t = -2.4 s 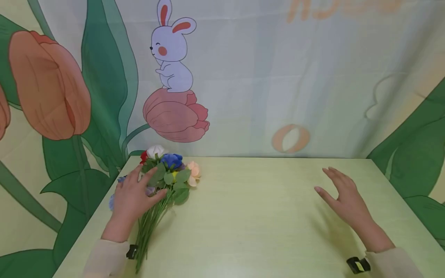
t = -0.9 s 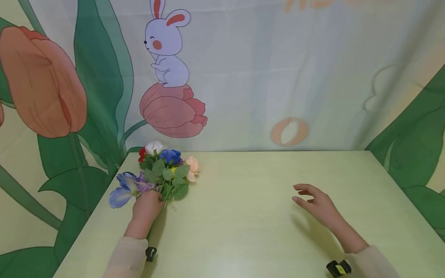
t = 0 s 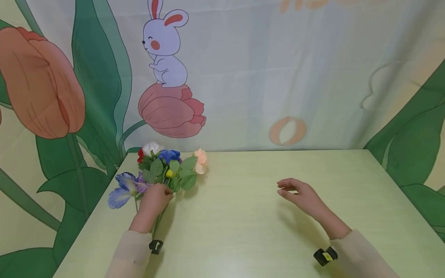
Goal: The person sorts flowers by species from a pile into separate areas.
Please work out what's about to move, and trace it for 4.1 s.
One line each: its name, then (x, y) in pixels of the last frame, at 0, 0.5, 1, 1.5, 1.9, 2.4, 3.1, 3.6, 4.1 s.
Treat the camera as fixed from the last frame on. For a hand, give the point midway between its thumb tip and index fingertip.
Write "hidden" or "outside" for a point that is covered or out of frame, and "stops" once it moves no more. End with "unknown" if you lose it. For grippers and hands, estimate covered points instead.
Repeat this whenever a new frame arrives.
peach rose: (186, 175) (196, 161) (218, 150) (233, 148) (238, 149) (239, 149) (256, 145) (297, 140) (318, 145)
left hand: (177, 191) (191, 178) (214, 172) (228, 171) (233, 172) (236, 171) (224, 177) (181, 179) (160, 189)
right hand: (274, 184) (262, 181) (244, 180) (237, 179) (234, 183) (235, 183) (255, 180) (293, 175) (316, 178)

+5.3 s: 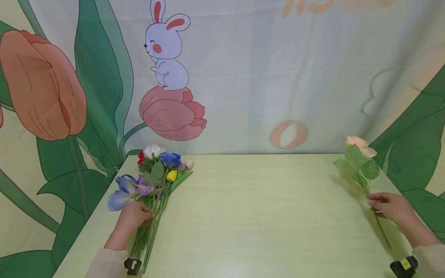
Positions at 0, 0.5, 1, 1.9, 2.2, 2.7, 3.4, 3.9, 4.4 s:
peach rose: (361, 168) (367, 174) (372, 180) stops
white rose: (153, 172) (153, 172) (152, 174) (150, 167) (149, 163) (145, 160) (155, 151) (175, 146) (194, 144)
left hand: (159, 209) (158, 211) (156, 210) (155, 205) (155, 203) (155, 201) (164, 194) (184, 188) (202, 188)

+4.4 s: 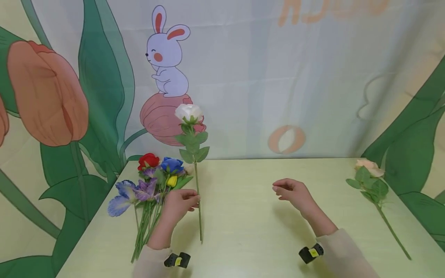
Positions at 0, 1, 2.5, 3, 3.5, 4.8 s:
white rose: (194, 148) (230, 148) (262, 139) (292, 146) (319, 154) (351, 176)
left hand: (202, 192) (233, 193) (222, 194) (195, 194) (170, 197) (161, 208)
right hand: (269, 182) (236, 185) (264, 174) (292, 178) (319, 188) (353, 206)

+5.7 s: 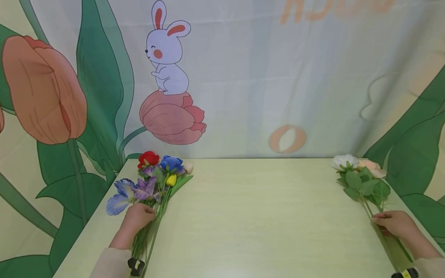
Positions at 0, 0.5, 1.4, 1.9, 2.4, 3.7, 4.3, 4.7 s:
blue rose: (167, 171) (163, 172) (167, 157) (181, 146) (207, 144) (236, 149) (258, 152) (294, 159)
left hand: (161, 208) (159, 206) (165, 194) (182, 188) (208, 186) (235, 190) (214, 198) (185, 203)

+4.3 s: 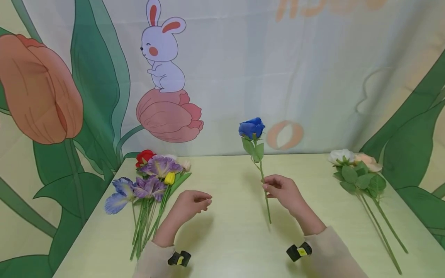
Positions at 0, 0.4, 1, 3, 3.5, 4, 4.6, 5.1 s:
blue rose: (255, 149) (291, 155) (349, 158) hidden (370, 179) stops
yellow tulip: (164, 197) (164, 197) (164, 197) (164, 197) (166, 199) (167, 195) (185, 181) (208, 177)
left hand: (213, 195) (183, 201) (159, 211) (163, 220) (158, 221) (157, 219) (181, 199) (203, 194)
right hand: (260, 180) (294, 183) (350, 186) unknown

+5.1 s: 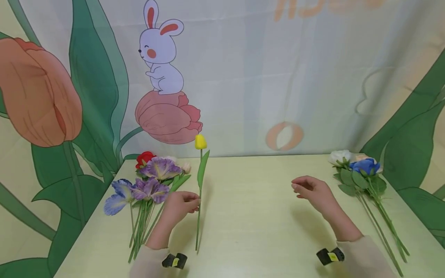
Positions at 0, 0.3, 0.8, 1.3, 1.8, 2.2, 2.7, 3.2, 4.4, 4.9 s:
yellow tulip: (201, 181) (210, 179) (222, 174) (233, 172) (235, 170) (245, 169) (268, 178) (289, 185) (306, 196) (305, 196)
left hand: (202, 196) (211, 194) (223, 190) (233, 188) (236, 185) (222, 190) (175, 203) (149, 221) (133, 224) (133, 219)
right hand: (287, 179) (271, 181) (249, 186) (234, 194) (236, 191) (246, 188) (269, 195) (289, 199) (306, 205) (305, 206)

